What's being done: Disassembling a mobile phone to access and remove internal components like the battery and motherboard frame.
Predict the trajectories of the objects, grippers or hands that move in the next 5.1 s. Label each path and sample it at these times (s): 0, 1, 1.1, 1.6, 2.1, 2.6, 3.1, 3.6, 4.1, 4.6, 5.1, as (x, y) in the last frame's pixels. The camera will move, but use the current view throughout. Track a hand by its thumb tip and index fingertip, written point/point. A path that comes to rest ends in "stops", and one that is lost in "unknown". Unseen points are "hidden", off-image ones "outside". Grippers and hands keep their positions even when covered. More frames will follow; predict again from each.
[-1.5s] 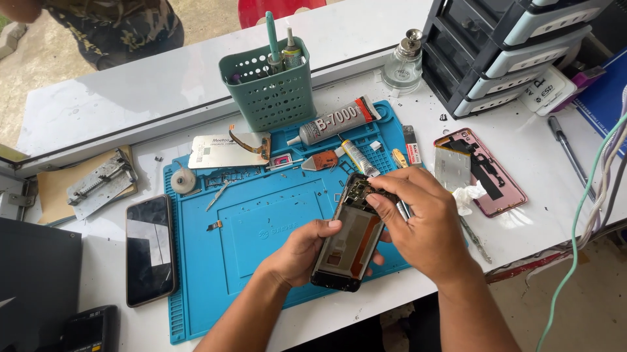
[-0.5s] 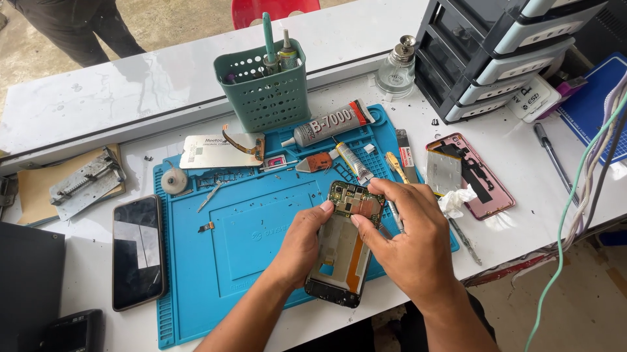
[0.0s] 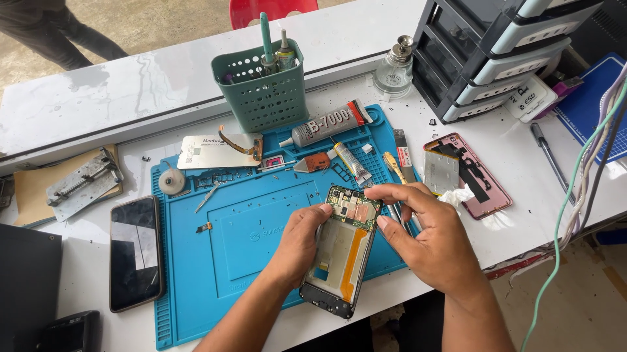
opened phone frame with motherboard and orange flex cable: (341, 251) (345, 258) (347, 258) (348, 255) (349, 251) (345, 256) (345, 259) (348, 254) (353, 254) (352, 253) (349, 248)
left hand: (330, 204)/(344, 221) (337, 206)/(351, 217) (338, 206)/(352, 217) (336, 205)/(352, 215) (334, 200)/(354, 225) (329, 203)/(340, 225) (331, 203)/(348, 219) (334, 207)/(353, 220) (340, 213)/(360, 219) (352, 224)/(359, 225) (345, 211)/(354, 207)
right hand: (382, 220)/(369, 192) (381, 216)/(377, 195) (382, 216)/(378, 196) (384, 213)/(382, 193) (380, 211)/(379, 192) (379, 216)/(378, 201) (379, 218)/(377, 201) (368, 211)/(362, 197) (372, 211)/(369, 201) (367, 205)/(361, 206) (373, 204)/(360, 201)

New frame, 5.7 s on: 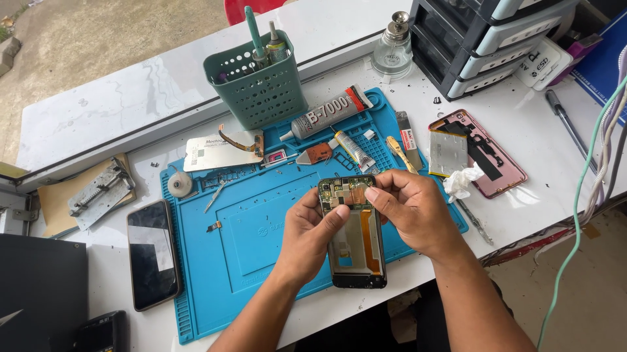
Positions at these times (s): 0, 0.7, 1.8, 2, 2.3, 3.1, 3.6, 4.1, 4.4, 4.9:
opened phone frame with motherboard and orange flex cable: (353, 233) (344, 239) (341, 239) (338, 242) (336, 244) (335, 247) (322, 222) (307, 224) (307, 216) (306, 206)
left hand: (348, 204)/(349, 189) (360, 211)/(346, 202) (351, 217)/(341, 197) (347, 218)/(341, 203) (344, 218)/(341, 204) (346, 220)/(343, 212) (316, 194)/(309, 186) (301, 195)/(295, 193) (299, 188)/(293, 181) (268, 193)/(326, 169)
right hand: (372, 191)/(368, 197) (357, 202)/(355, 211) (355, 204)/(348, 207) (349, 208)/(343, 215) (347, 210)/(343, 219) (345, 212)/(344, 221) (340, 218)/(335, 212) (326, 261)/(365, 260) (329, 243)/(367, 253) (334, 225)/(348, 243)

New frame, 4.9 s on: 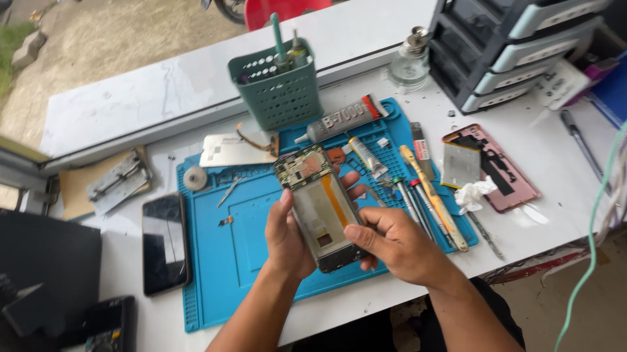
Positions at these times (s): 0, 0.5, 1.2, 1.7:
opened phone frame with motherboard and orange flex cable: (321, 208) (303, 206) (333, 230) (320, 236)
left hand: (287, 193)/(342, 174) (255, 180)/(317, 169) (355, 278)/(359, 204) (344, 268)/(335, 211)
right hand: (347, 228)/(360, 247) (349, 231)/(337, 212) (374, 214)/(354, 207) (432, 198)/(429, 199)

